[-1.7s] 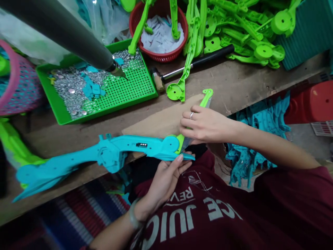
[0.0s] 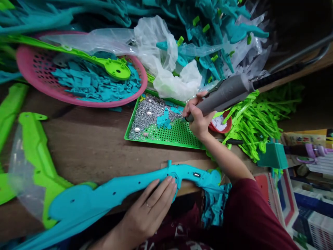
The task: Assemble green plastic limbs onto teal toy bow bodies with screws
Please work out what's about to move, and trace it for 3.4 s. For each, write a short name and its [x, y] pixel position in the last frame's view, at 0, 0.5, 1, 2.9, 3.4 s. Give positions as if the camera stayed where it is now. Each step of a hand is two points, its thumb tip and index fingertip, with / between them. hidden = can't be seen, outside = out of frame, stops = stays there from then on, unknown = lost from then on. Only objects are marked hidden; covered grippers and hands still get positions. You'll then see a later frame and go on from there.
teal toy bow with green limbs: [166, 174] [165, 177] [153, 181] [166, 178] [175, 186]
gray electric screwdriver: [224, 96] [260, 173] hidden outside [307, 130]
left hand: [164, 203]/[181, 189] [163, 202]/[180, 193] [159, 208]/[175, 200] [164, 203]/[176, 191] [186, 158]/[187, 150]
right hand: [190, 102]/[196, 89] [188, 184]/[195, 143] unknown

